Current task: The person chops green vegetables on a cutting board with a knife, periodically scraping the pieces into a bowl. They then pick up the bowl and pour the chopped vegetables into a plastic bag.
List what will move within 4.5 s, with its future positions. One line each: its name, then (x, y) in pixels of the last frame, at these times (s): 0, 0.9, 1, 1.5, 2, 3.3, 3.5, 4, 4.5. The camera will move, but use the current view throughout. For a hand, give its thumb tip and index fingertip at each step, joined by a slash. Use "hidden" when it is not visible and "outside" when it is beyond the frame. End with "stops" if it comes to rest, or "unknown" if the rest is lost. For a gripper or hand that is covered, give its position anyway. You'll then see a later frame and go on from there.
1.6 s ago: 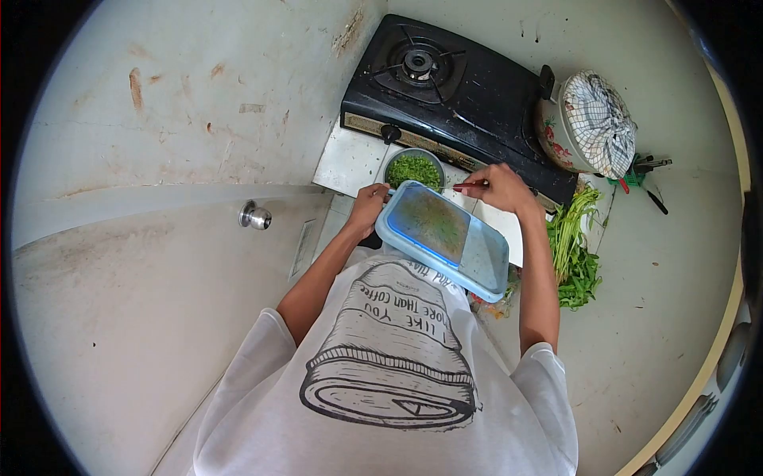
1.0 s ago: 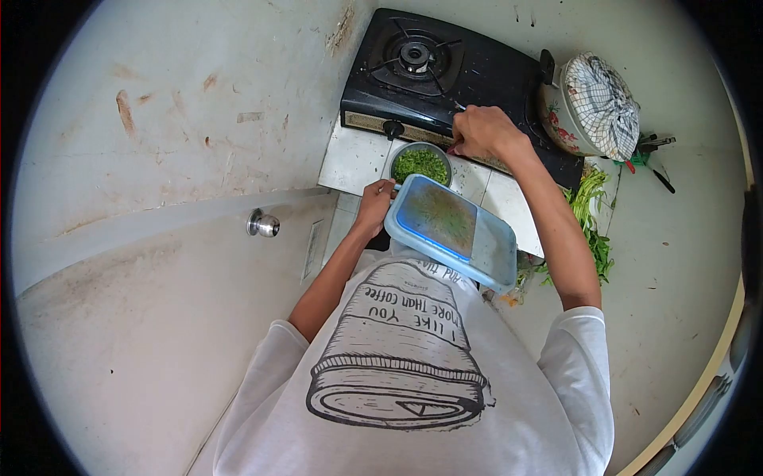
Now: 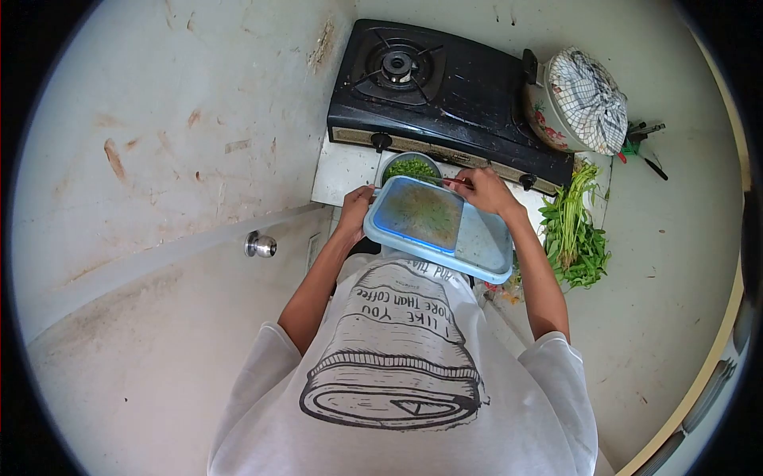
blue plastic cutting board: (439, 228) (425, 229) (430, 229) (422, 233) (420, 233) (442, 233) (445, 232) stops
red-handled knife: (444, 180) (442, 179) (432, 179) (447, 205) (439, 187) (444, 190) (480, 201) (460, 191) (462, 179)
left hand: (372, 186)/(382, 190) (364, 182)/(377, 187) (367, 182)/(379, 186) (359, 183)/(371, 188) (356, 187)/(368, 192) (377, 197)/(387, 198) (370, 209)/(381, 208) (366, 222)/(378, 221) (369, 223)/(381, 223)
right hand: (453, 186)/(456, 182) (452, 200)/(459, 187) (442, 201)/(449, 186) (458, 221)/(464, 210) (449, 201)/(452, 189) (455, 199)/(456, 196) (491, 204)/(491, 204) (480, 194)/(468, 184) (481, 185)/(469, 175)

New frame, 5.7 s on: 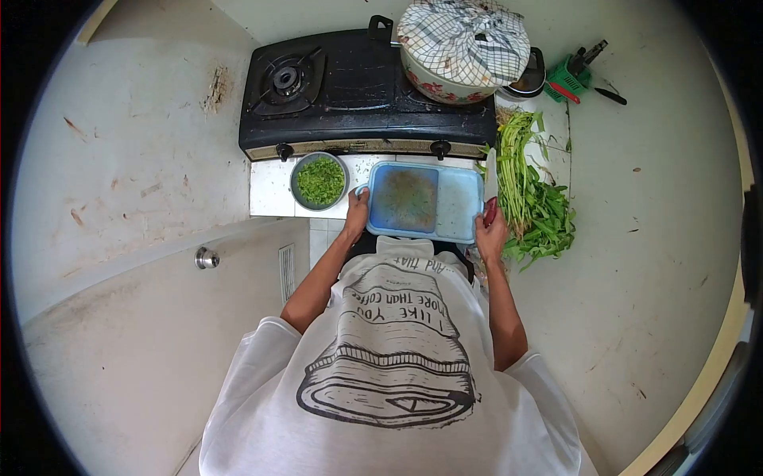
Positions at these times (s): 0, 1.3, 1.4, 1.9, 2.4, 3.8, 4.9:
blue plastic cutting board: (424, 202) (432, 192) (433, 192) (435, 190) (432, 191) (421, 188) (421, 188)
red-handled knife: (491, 196) (486, 190) (484, 191) (438, 190) (425, 171) stops
left hand: (366, 187)/(363, 188) (393, 226)/(393, 192) (391, 228)/(397, 196) (397, 213)/(409, 187) (392, 205)/(397, 184) (341, 230)/(348, 216) (315, 225)/(315, 212)
right hand: (480, 215)/(489, 211) (484, 211)/(491, 200) (484, 208)/(490, 201) (447, 203)/(451, 200) (441, 181)/(440, 170) (362, 183)/(365, 167) (335, 196)/(333, 183)

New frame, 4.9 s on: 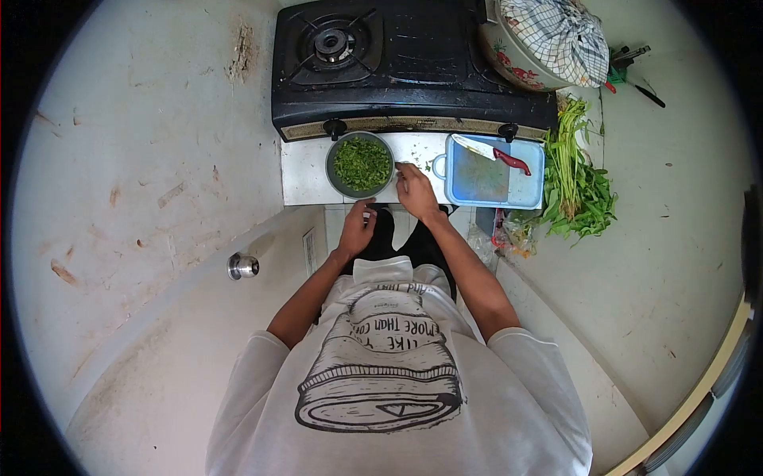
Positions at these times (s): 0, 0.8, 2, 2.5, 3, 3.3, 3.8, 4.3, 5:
left hand: (375, 213)/(374, 198) (394, 212)/(395, 187) (401, 205)/(402, 184) stops
right hand: (402, 180)/(398, 165) (427, 184)/(428, 164) (416, 181)/(420, 165) (418, 183)/(417, 168) (415, 178)/(414, 161) (419, 181)/(423, 165) (433, 187)/(432, 171) (424, 181)/(432, 164) (415, 174)/(413, 156)

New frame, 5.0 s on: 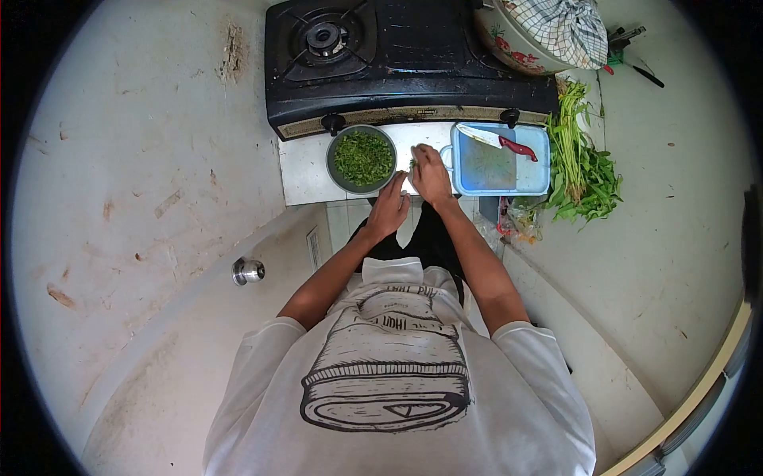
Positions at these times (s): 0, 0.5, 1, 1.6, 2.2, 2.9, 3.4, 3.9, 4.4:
left hand: (407, 195)/(405, 173) (404, 195)/(402, 172) (404, 196)/(403, 176) (400, 200)/(400, 180) (401, 201)/(402, 183) (400, 200)/(401, 182) (392, 203)/(393, 188) (337, 193)/(337, 183) (329, 179)/(329, 170)
right hand: (418, 166)/(415, 147) (407, 174)/(401, 155) (418, 180)/(409, 166) (411, 178)/(407, 164) (427, 187)/(408, 171) (421, 169)/(419, 161) (371, 160)/(367, 156) (371, 165)/(362, 153) (357, 188)/(345, 179)

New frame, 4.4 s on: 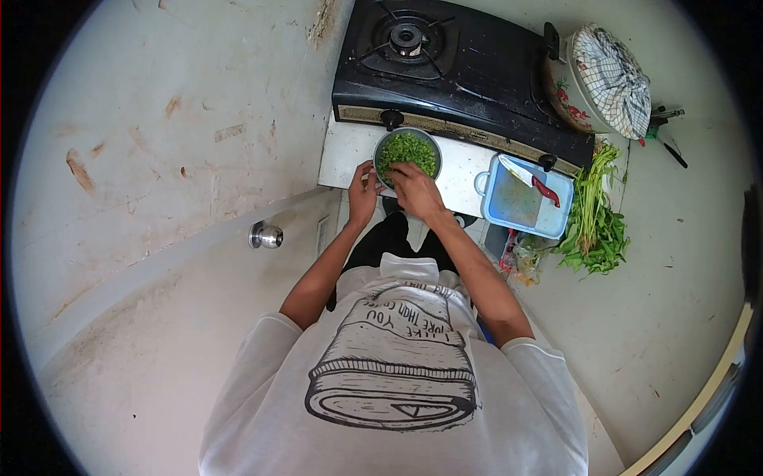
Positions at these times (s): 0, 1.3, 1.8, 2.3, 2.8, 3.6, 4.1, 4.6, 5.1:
blue plastic cutting board: (527, 196) (527, 196) (527, 196) (529, 198) (520, 198) (510, 187) stops
gray bowl: (408, 158) (408, 158) (408, 158) (408, 158) (408, 158) (408, 158) (420, 161) (433, 186) (470, 255)
left hand: (373, 170)/(374, 162) (393, 169)/(390, 155) (458, 182)/(465, 169) (493, 205)/(495, 189) (486, 211)/(486, 190) (458, 195)/(459, 184) (402, 160)/(399, 138) (412, 189)/(415, 162) (466, 263)/(481, 241)
right hand: (399, 185)/(390, 174) (437, 180)/(434, 167) (500, 196)/(501, 185) (564, 232)/(569, 224) (560, 229)/(564, 219) (532, 209)/(533, 197) (452, 174)/(461, 163) (458, 218)/(472, 198) (493, 294)/(503, 279)

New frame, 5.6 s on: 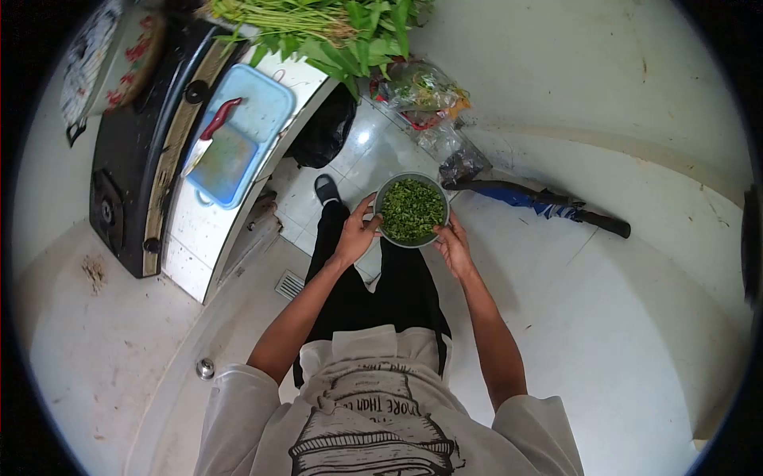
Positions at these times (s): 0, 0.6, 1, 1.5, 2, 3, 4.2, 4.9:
gray bowl: (411, 211) (433, 145) (447, 128) (444, 110) (422, 92) (422, 76) (438, 82) (429, 71)
clear plastic bag with vegetable scraps: (420, 94) (420, 94) (420, 94) (416, 79) (413, 67) (414, 64) stops
left hand: (380, 216)/(376, 194) (396, 114)/(399, 110) (415, 102)/(417, 100) (411, 92)/(412, 89) (403, 79)/(403, 78) (408, 68)/(407, 64) (423, 82)/(444, 63) (438, 82)/(421, 54)
right hand: (436, 226)/(442, 203) (452, 162)/(457, 150) (466, 141)/(468, 131) (463, 120)/(467, 113) (436, 97)/(447, 93) (424, 99)/(427, 67) (446, 98)/(450, 66) (437, 67)/(427, 62)

